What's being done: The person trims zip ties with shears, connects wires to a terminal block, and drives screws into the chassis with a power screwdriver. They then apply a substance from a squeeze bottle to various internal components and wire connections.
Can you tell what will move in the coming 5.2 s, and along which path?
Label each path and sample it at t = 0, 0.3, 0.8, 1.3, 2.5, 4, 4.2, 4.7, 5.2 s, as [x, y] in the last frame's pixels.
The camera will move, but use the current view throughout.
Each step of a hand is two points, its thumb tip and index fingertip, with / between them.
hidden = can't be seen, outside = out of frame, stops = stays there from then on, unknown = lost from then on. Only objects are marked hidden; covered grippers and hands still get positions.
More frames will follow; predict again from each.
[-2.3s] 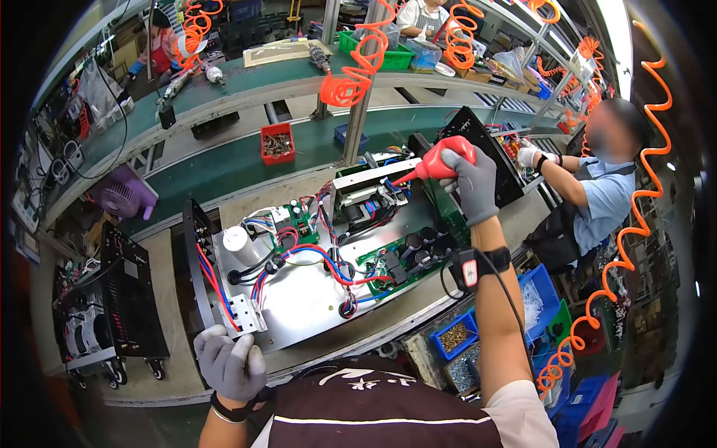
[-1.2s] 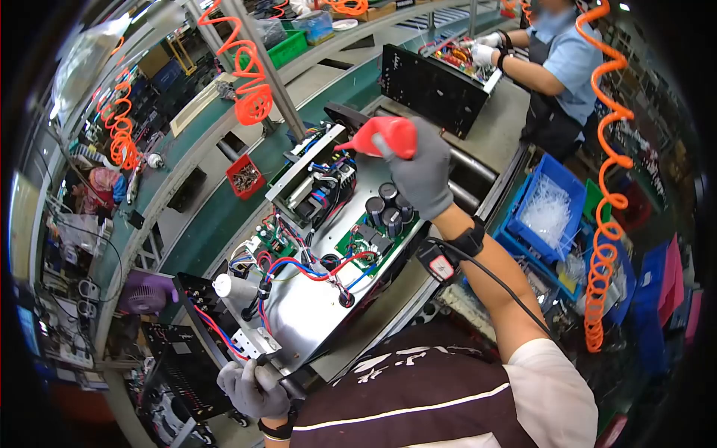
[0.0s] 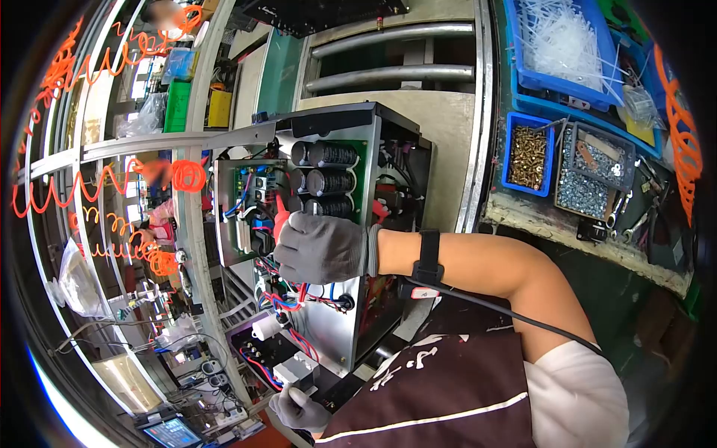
red squeeze bottle: [285, 226] [279, 220] [286, 223] [279, 229] [281, 259] [296, 204] [289, 213] stops
left hand: [292, 391]/[289, 386] [292, 390]/[289, 385] [289, 391]/[290, 388] [290, 395]/[291, 391] [291, 398]/[288, 396] [300, 392]/[297, 400] [302, 399]/[293, 399] [309, 397]/[295, 399] [310, 393]/[296, 397]
right hand: [298, 264]/[297, 260] [290, 262]/[288, 255] [303, 261]/[298, 258] [310, 254]/[309, 254] [303, 266]/[294, 264] [286, 212]/[301, 192] [277, 220]/[291, 200] [278, 226]/[285, 209] [277, 221]/[287, 206]

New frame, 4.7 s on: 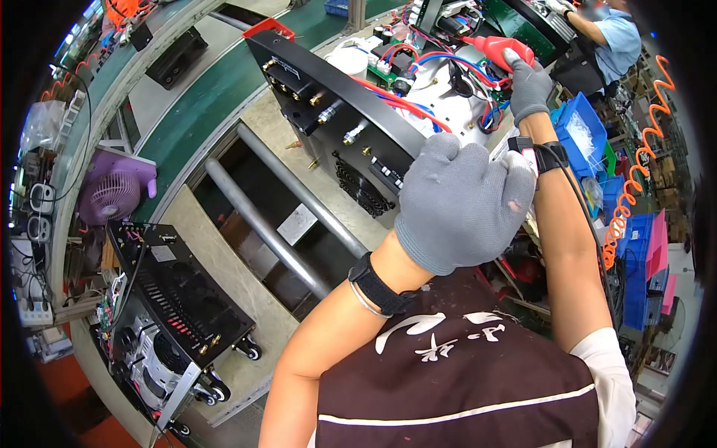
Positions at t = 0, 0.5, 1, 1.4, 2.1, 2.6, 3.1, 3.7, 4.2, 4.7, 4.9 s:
red squeeze bottle: [505, 53] [504, 53] [532, 75] [540, 59] [580, 69] [577, 152] [565, 141] [575, 120] [582, 78] [562, 75] [582, 95]
left hand: [506, 186]/[511, 169] [505, 180]/[511, 167] [503, 174]/[508, 153] [485, 152]/[492, 142] [501, 106]/[478, 73] [466, 34]/outside [457, 33]/outside [549, 44]/outside [539, 228]/[484, 94] [502, 161]/[477, 110] [475, 158]/[481, 132]
right hand: [508, 48]/[511, 49] [507, 46]/[508, 49] [545, 78]/[538, 72] [549, 57]/[543, 56] [591, 72]/[577, 65] [582, 153]/[574, 151] [572, 142]/[565, 142] [582, 119]/[572, 117] [592, 77]/[576, 71] [580, 70]/[557, 67] [593, 92]/[574, 87]

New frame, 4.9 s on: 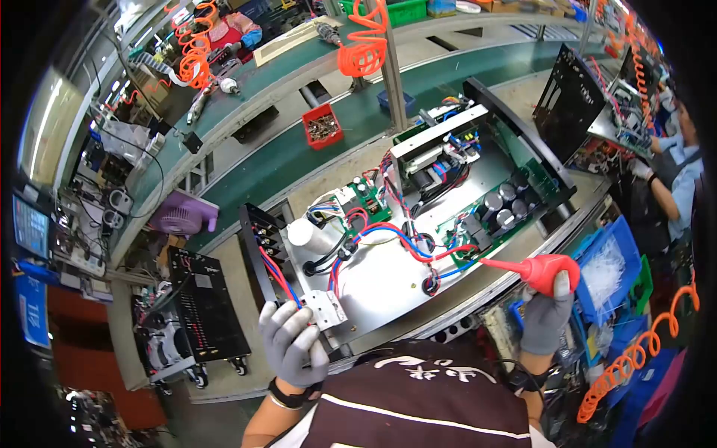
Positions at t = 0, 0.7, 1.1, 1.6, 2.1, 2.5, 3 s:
red squeeze bottle: [547, 273] [317, 215] [312, 209] [304, 212] [341, 199] [556, 323] [571, 328]
left hand: [313, 341]/[314, 330] [310, 338]/[310, 335] [308, 335]/[311, 338] [310, 336]/[313, 338] [312, 338]/[310, 333] [311, 343]/[307, 329] [297, 344]/[281, 339]
right hand: [563, 271]/[544, 259] [305, 218]/[321, 206] [302, 212]/[321, 197] [302, 220]/[317, 207] [339, 207]/[356, 195] [571, 331]/[566, 319] [580, 338]/[571, 335]

